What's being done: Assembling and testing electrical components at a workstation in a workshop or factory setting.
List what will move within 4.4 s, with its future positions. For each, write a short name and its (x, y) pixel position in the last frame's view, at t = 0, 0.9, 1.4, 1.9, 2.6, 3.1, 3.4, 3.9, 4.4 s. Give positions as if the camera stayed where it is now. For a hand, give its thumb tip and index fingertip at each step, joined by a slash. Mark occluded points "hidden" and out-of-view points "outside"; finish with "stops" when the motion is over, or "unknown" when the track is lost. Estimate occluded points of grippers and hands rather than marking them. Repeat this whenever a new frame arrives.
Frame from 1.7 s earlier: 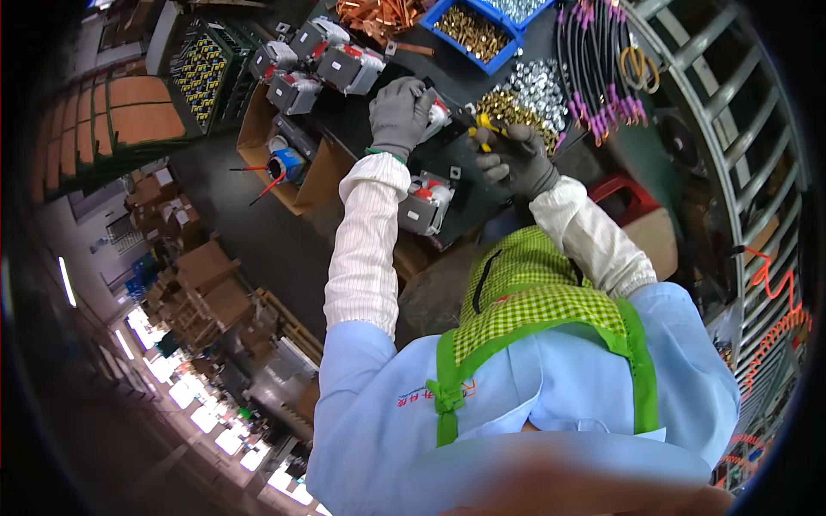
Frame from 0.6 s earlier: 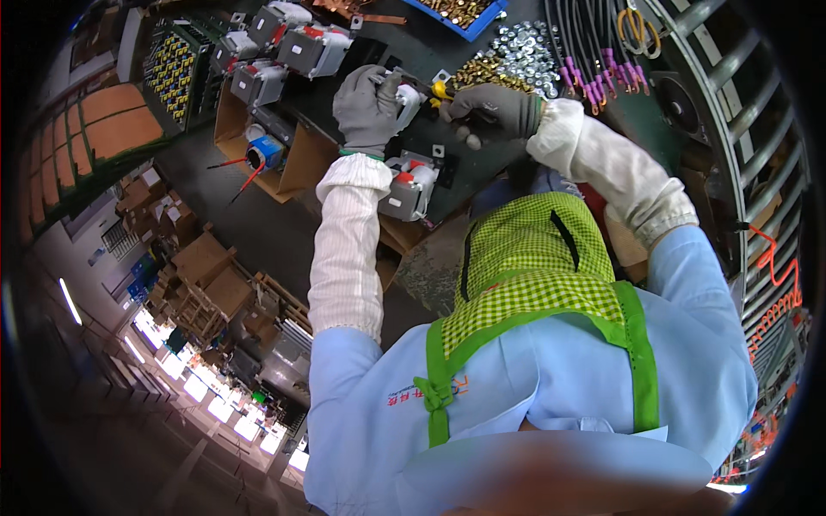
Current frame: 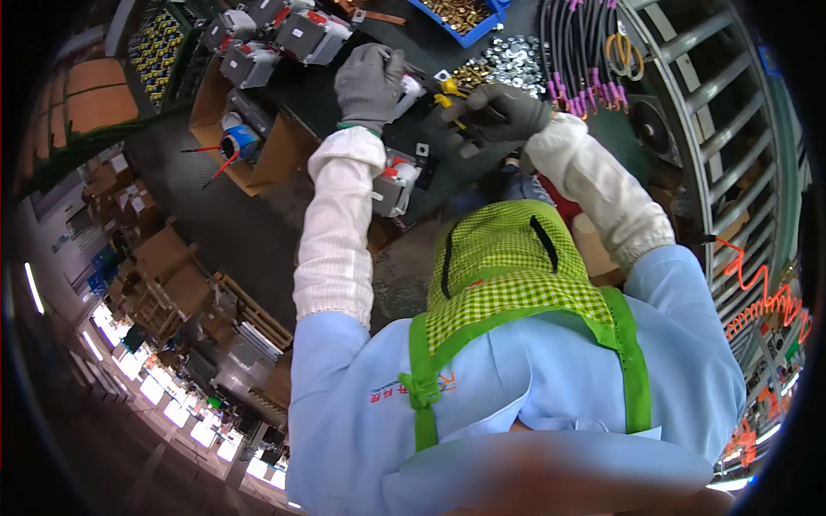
yellow-handled pliers: (448, 93) (457, 83) (443, 85) (502, 67) outside hidden hidden hidden hidden
grey transformer with black bracket: (405, 90) (398, 76) (402, 83) (400, 74) (389, 84) (316, 34) stops
red-handled brush: (219, 170) (219, 170) (219, 170) (219, 170) (219, 170) (221, 167) (222, 165) (204, 158) (227, 134)
left hand: (401, 53)/(385, 54) (417, 98)/(369, 45) (415, 101)/(374, 54) (416, 101)/(368, 55) (400, 98)/(349, 61) (313, 188)/(307, 186) (318, 206)/(313, 203) (251, 171)/(236, 177) (257, 151)/(236, 159)
right hand: (469, 102)/(445, 119) (480, 116)/(471, 117) (476, 120)/(482, 112) (511, 96)/(504, 88) (368, 1)/outside (259, 152)/(238, 157) (253, 157)/(236, 156) (213, 149)/(206, 145) (229, 125)/(233, 127)

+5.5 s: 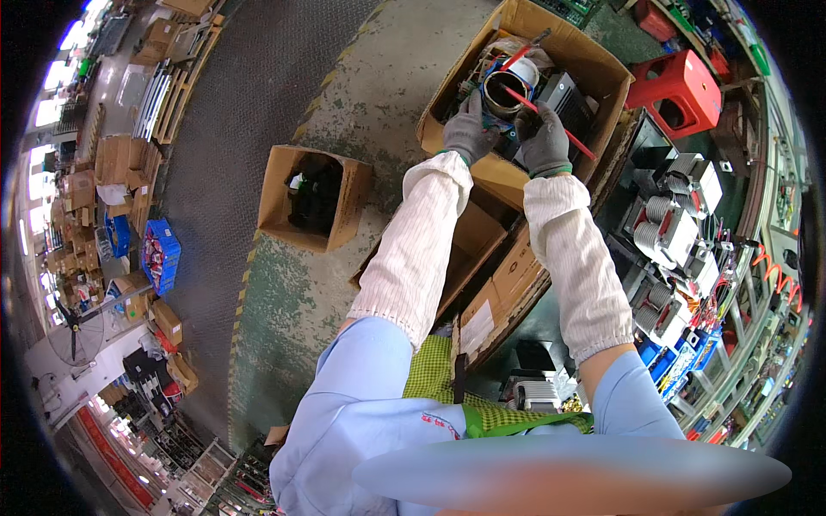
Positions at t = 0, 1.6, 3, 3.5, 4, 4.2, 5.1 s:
grey transformer with black bracket: (661, 315) (597, 367) (604, 367) (603, 364) (597, 361) (599, 361) (605, 332)
red-handled brush: (547, 123) (623, 424) (608, 403) (599, 411) (590, 401) (594, 404) (601, 417)
left hand: (493, 132)/(470, 85) (584, 395)/(626, 357) (580, 381)/(629, 353) (579, 380)/(622, 346) (570, 375)/(615, 338) (571, 376)/(615, 338) (586, 348)/(617, 296)
right hand: (542, 105)/(536, 102) (626, 415)/(624, 413) (613, 400)/(613, 396) (603, 406)/(600, 403) (595, 392)/(590, 394) (599, 394)/(593, 397) (602, 407)/(598, 408)

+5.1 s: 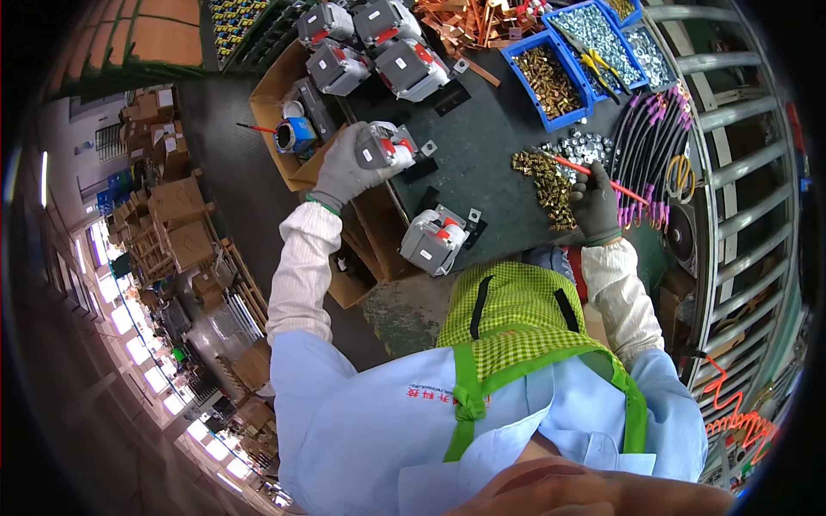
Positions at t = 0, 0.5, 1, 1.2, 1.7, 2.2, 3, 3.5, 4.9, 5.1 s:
grey transformer with black bracket: (386, 147) (378, 124) stops
grey transformer with black bracket: (434, 240) (434, 240) (434, 240) (439, 237) (438, 235) (435, 241) (427, 249) (425, 250) (459, 138) (466, 133)
red-handled brush: (592, 174) (573, 171) (524, 212) (521, 213) (520, 214) (550, 199) (536, 200) (537, 206) (634, 183) (651, 173)
left hand: (397, 168)/(367, 127) (385, 139)/(355, 105) (417, 222)/(381, 174) (454, 264)/(408, 212) (455, 261)/(410, 210) (447, 267)/(415, 225) (439, 276)/(406, 238) (442, 276)/(407, 239) (493, 111)/(437, 106) (497, 98)/(442, 101)
right hand: (597, 164)/(589, 170) (578, 161)/(569, 165) (527, 201)/(520, 207) (517, 204)/(508, 211) (523, 202)/(513, 210) (551, 189)/(542, 199) (534, 188)/(529, 199) (537, 192)/(533, 203) (648, 171)/(638, 179) (661, 164)/(643, 153)

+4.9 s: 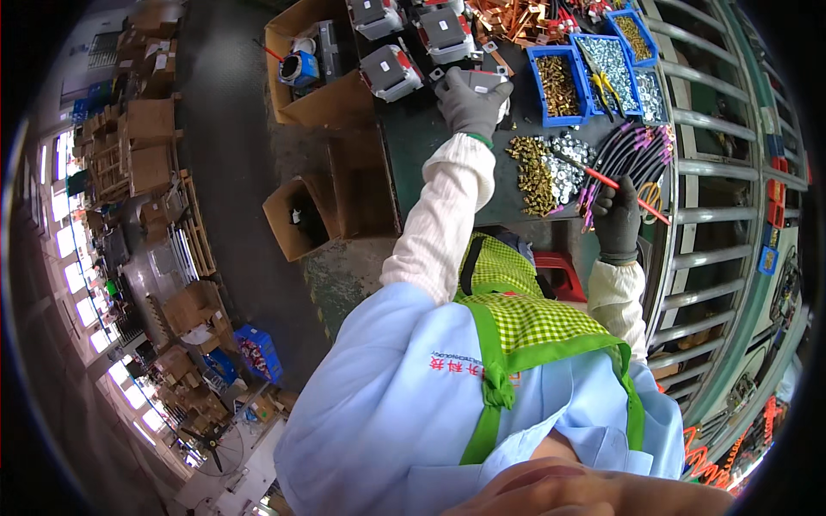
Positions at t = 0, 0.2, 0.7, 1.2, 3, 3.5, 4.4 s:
red-handled brush: (612, 184) (630, 178) (638, 150) (375, 107) hidden hidden hidden
grey transformer: hidden hidden hidden hidden (376, 156) (373, 155) (385, 178)
left hand: (505, 91)/(456, 72) (511, 82)/(461, 70) (500, 99)/(458, 78) (431, 246)/(420, 234) (355, 168)/(357, 161) (379, 157)/(372, 154) (386, 178)/(382, 175)
right hand: (625, 178)/(616, 182) (641, 172)/(626, 160) (631, 153)/(636, 126) (379, 131)/(359, 113) (403, 148)/(411, 144) (411, 170)/(417, 168) (416, 200)/(420, 197)

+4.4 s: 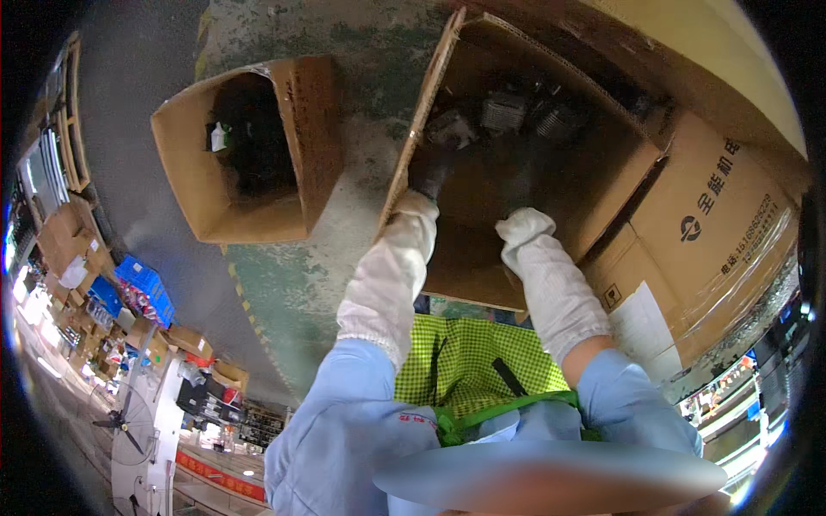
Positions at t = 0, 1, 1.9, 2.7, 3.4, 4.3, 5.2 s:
grey transformer: (450, 130) (546, 302) (715, 412) (732, 405) hidden hidden (727, 406)
grey transformer: (503, 112) (503, 112) (503, 112) (503, 112) (503, 112) (467, 189) (680, 431)
left hand: (453, 133)/(445, 120) (506, 337)/(533, 271) (743, 366)/(723, 376) (765, 369)/(754, 344) (471, 143)/(457, 133) (479, 237)/(482, 214) (695, 394)/(678, 394)
right hand: (511, 217)/(509, 205) (526, 340)/(545, 317) (684, 421)/(731, 394) (709, 405)/(741, 367) (525, 162)/(536, 149) (455, 206)/(464, 200) (695, 423)/(698, 410)

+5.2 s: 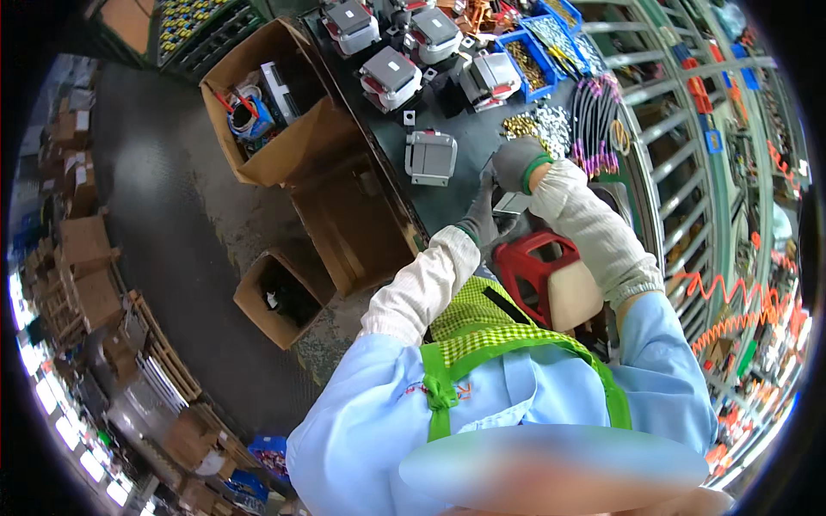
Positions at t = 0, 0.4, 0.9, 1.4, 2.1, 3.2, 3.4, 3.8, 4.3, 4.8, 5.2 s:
grey transformer: (507, 191) (493, 170) (495, 168) (502, 161) stops
black slotted metal bracket: hidden hidden hidden hidden hidden (307, 288) (295, 302) (296, 297) (324, 277) (347, 295) (362, 300)
black slotted metal bracket: hidden hidden hidden hidden hidden hidden hidden hidden hidden (312, 296) (261, 295)
left hand: (481, 171)/(504, 184) (455, 165)/(483, 173) (496, 174)/(503, 181) (490, 169)/(492, 178) (310, 324)/(311, 327) (312, 297)/(308, 295) (296, 309)/(297, 304) (298, 310)/(302, 302) (306, 291)/(303, 294) (303, 301)/(305, 303) (259, 321)/(257, 313)
right hand: (502, 174)/(504, 168) (511, 130)/(506, 132) (484, 143)/(475, 137) (497, 120)/(486, 125) (472, 281)/(473, 276) (418, 295)/(421, 292) (371, 301)/(375, 293) (290, 309)/(303, 297) (330, 289)/(330, 282) (359, 302)/(363, 297) (377, 317)/(379, 302)

